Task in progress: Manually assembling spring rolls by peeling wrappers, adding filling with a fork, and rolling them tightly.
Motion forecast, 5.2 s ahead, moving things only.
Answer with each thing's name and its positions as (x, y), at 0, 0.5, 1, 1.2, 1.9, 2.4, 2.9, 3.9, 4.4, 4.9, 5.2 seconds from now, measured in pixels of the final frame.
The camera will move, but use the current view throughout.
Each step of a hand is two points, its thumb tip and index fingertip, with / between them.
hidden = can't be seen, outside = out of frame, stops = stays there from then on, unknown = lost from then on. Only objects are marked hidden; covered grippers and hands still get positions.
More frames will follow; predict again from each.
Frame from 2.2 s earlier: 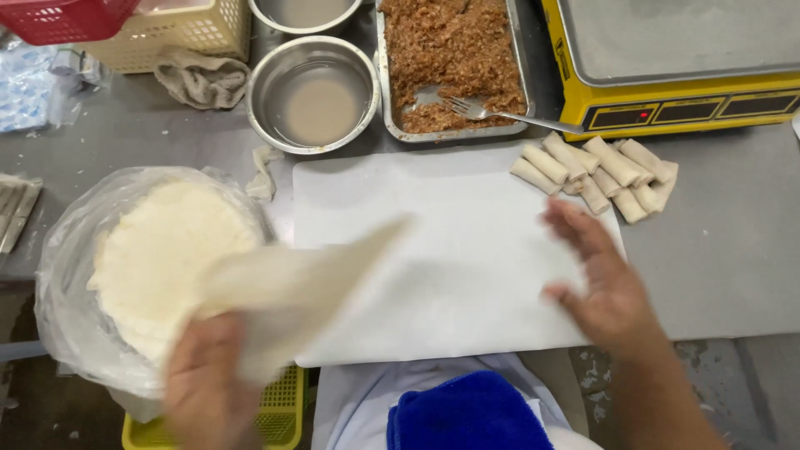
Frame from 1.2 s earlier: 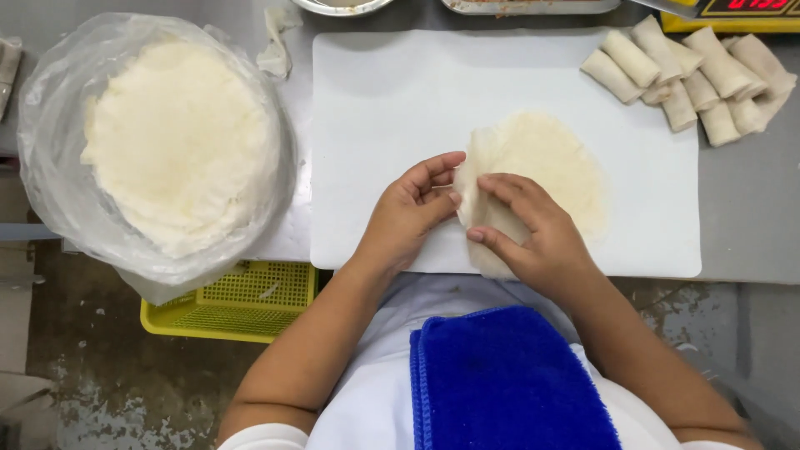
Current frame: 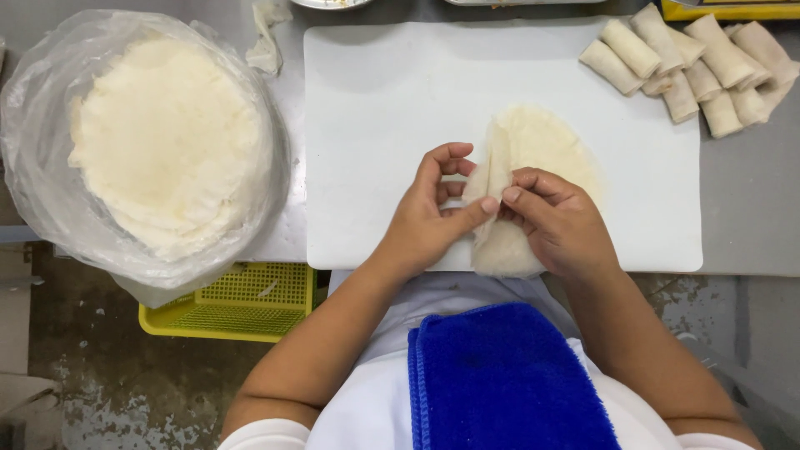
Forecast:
small bunch of round wrappers: (531, 185) (495, 181) (504, 160) (506, 158) (520, 157) (517, 157) (600, 194) (549, 176) (549, 176) (541, 185) (530, 194)
left hand: (487, 205)/(466, 150) (449, 189)/(454, 157) (433, 217)/(426, 158) (441, 217)/(434, 159) (464, 206)/(460, 180) (457, 202)/(453, 176) (467, 243)/(469, 141) (490, 218)/(469, 160) (484, 225)/(474, 165) (466, 227)/(484, 187) (494, 191)/(496, 187)
right hand: (509, 192)/(506, 192) (524, 183)/(525, 150) (480, 214)/(474, 191) (465, 222)/(463, 197) (477, 206)/(477, 194) (490, 194)/(481, 194) (676, 139)/(704, 113) (497, 230)/(498, 218) (527, 212)/(519, 201) (581, 175)/(573, 156) (518, 196)/(512, 180)

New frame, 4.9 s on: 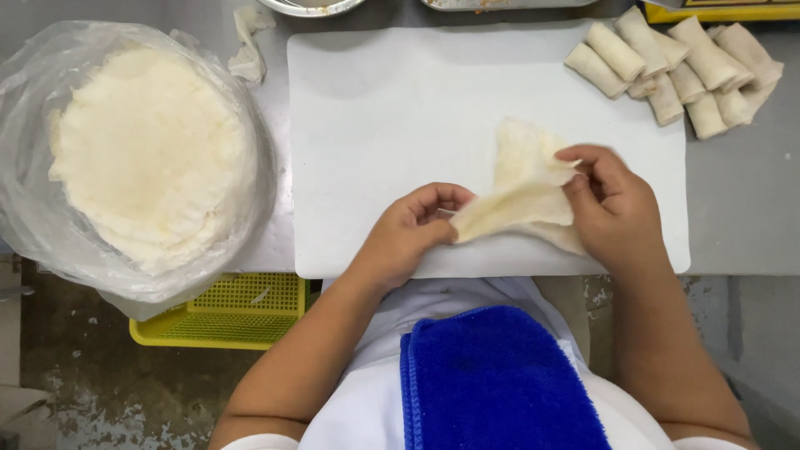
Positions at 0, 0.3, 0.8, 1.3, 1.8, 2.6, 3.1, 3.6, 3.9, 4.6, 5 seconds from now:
small bunch of round wrappers: (531, 190) (519, 199) (506, 194) (436, 176) (56, 136) (85, 175) stops
thin spring roll wrapper: hidden hidden (536, 193) (606, 185) (714, 43) (467, 164) stops
metal fork: (638, 0) (638, 0) (638, 0) (638, 0) (638, 0) (638, 0) outside outside outside (545, 221) (548, 207)
dollop of reddish meat filling: hidden hidden hidden hidden hidden hidden hidden outside outside (468, 211) (467, 216)
left hand: (456, 235)/(473, 193) (483, 199)/(484, 194) (482, 194)/(482, 154) (365, 166)/(352, 120) outside (504, 254)/(503, 216) (521, 285)/(538, 206) (508, 298)/(538, 227) (490, 285)/(519, 243) (448, 230)/(454, 248) (435, 236)/(450, 231)
right hand: (570, 180)/(562, 160) (507, 202)/(501, 186) (527, 165)/(526, 150) (699, 137)/(676, 101) (720, 7)/outside (592, 129)/(593, 140) outside outside (657, 24)/(642, 9) (602, 243)/(565, 219) (595, 229)/(571, 210)

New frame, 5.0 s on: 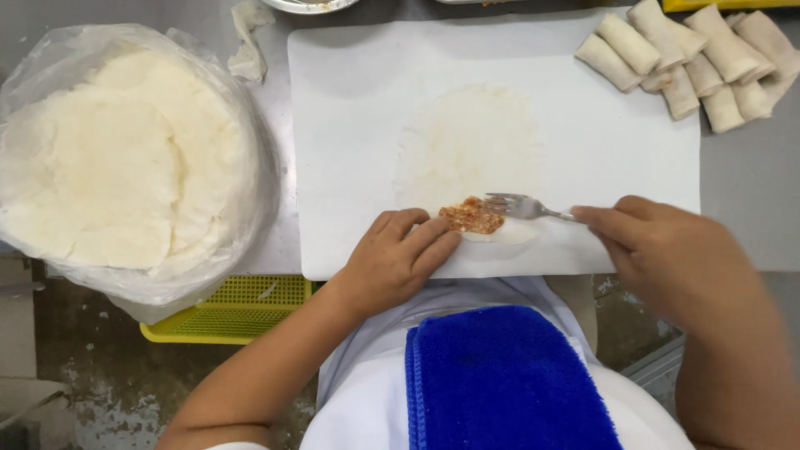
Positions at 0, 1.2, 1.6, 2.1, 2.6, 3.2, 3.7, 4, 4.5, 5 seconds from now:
thin spring roll wrapper: (472, 165) (471, 154) (472, 149) (484, 145) (490, 141) (472, 139) (476, 133) (480, 130) (466, 213) (467, 212)
metal fork: (556, 214) outside stops
dollop of reddish meat filling: (471, 216) hidden (469, 184) hidden hidden hidden hidden hidden hidden hidden
left hand: (440, 239)/(455, 235) (450, 211)/(453, 199) (438, 174)/(428, 169) (441, 187)/(427, 171) (453, 193)/(468, 184) (456, 191)/(471, 173) (467, 152)/(464, 147) (469, 170)/(467, 150) (458, 250)/(461, 234) (456, 248)/(456, 237)
right hand: (603, 229)/(578, 210) (487, 211)/(485, 198) (521, 165)/(507, 141) (473, 202)/(458, 175) (509, 194)/(491, 177) (489, 204)/(472, 185) (487, 151)/(490, 139) (487, 131)/(471, 120) outside (501, 46)/(441, 66)

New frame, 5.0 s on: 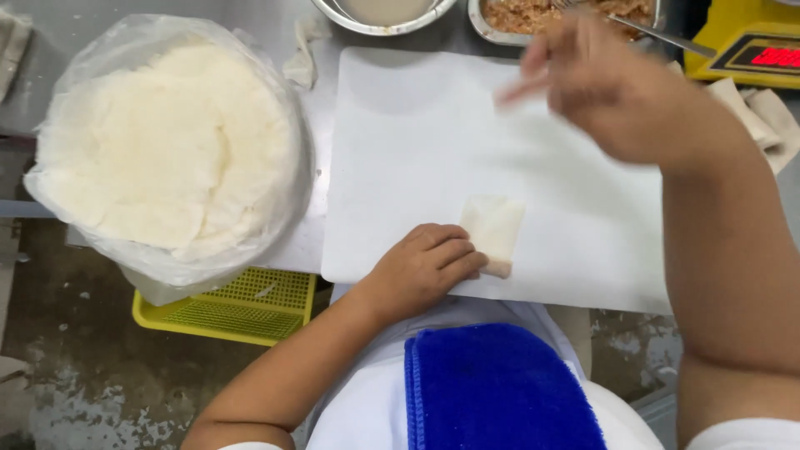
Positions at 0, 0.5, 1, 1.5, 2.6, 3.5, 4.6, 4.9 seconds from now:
small bunch of round wrappers: (135, 160) (135, 160) (135, 160) (135, 160) (135, 160) (135, 160) (158, 167) (199, 122)
thin spring roll wrapper: (490, 238) (494, 253) (495, 249) (500, 239) (507, 206) (758, 85) (725, 102) (725, 102)
left hand: (478, 269)/(481, 258) (484, 278)/(490, 268) (483, 281)/(488, 261) (489, 249)/(487, 237) (493, 188)/(489, 184) (304, 180)/(254, 125) (228, 157)/(202, 144) (180, 148)/(169, 146)
right hand: (553, 92)/(496, 101) (528, 214)/(460, 196) (571, 278)/(520, 244) (495, 256)/(497, 244) (528, 183)/(530, 168) (739, 125)/(767, 113) (579, 228)/(572, 209) (577, 231)/(572, 210)

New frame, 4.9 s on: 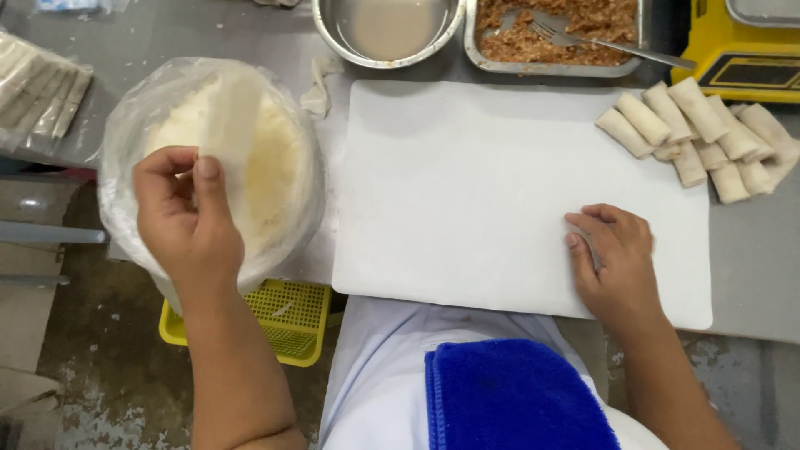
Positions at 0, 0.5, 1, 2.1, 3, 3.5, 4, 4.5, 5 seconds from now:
small bunch of round wrappers: (228, 144) (573, 217) (568, 202) (525, 248) (508, 215) (233, 161) (232, 171) stops
thin spring roll wrapper: hidden hidden hidden (557, 257) (537, 232) (624, 210) (503, 225) (486, 210) (490, 225)
left hand: (211, 162)/(203, 161) (487, 190)/(498, 188) (494, 218)/(501, 200) (508, 204)/(501, 179) (481, 229)/(483, 219) (165, 145)/(144, 145) (446, 190)/(461, 184) (469, 261)/(469, 256) (506, 221)/(507, 181)
right hand: (574, 238)/(568, 219) (629, 214)/(601, 202) (512, 254)/(524, 230) (563, 210)/(556, 207) (533, 229)/(519, 200) (658, 162)/(652, 163) (553, 177)/(550, 192) (565, 232)/(550, 224) (522, 205)/(546, 167)

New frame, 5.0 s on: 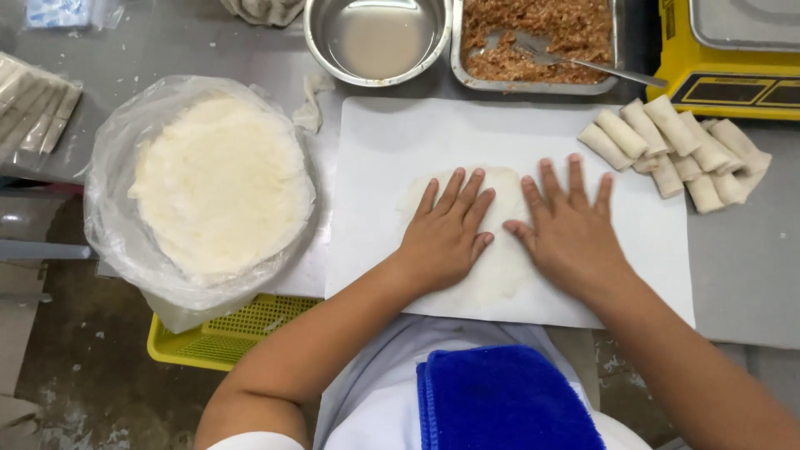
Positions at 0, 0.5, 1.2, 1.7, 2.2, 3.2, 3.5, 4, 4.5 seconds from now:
thin spring roll wrapper: (478, 238) (470, 236) (470, 236) (470, 236) (470, 236) (470, 236) (470, 236) (470, 236) (463, 222)
metal fork: (588, 65) (572, 71) (560, 36) (579, 26) (559, 49) (520, 285) (515, 279) (569, 154) (590, 68)
dollop of reddish meat filling: hidden hidden hidden hidden hidden (464, 274) (466, 276) (467, 275) (473, 257)
left hand: (492, 233)/(492, 195) (540, 265)/(526, 202) (479, 333)/(501, 272) (484, 330)/(502, 274) (480, 331)/(502, 276) (442, 309)/(455, 309) (442, 299)/(450, 312) (437, 298)/(447, 296) (462, 258)/(461, 237)
right hand: (507, 217)/(529, 181) (614, 90)/(605, 81) (619, 45)/(553, 35) (623, 44)/(589, 26) (588, 59)/(555, 51) (568, 295)/(547, 277) (562, 287)/(542, 272) (617, 189)/(598, 165) (495, 227)/(494, 220)

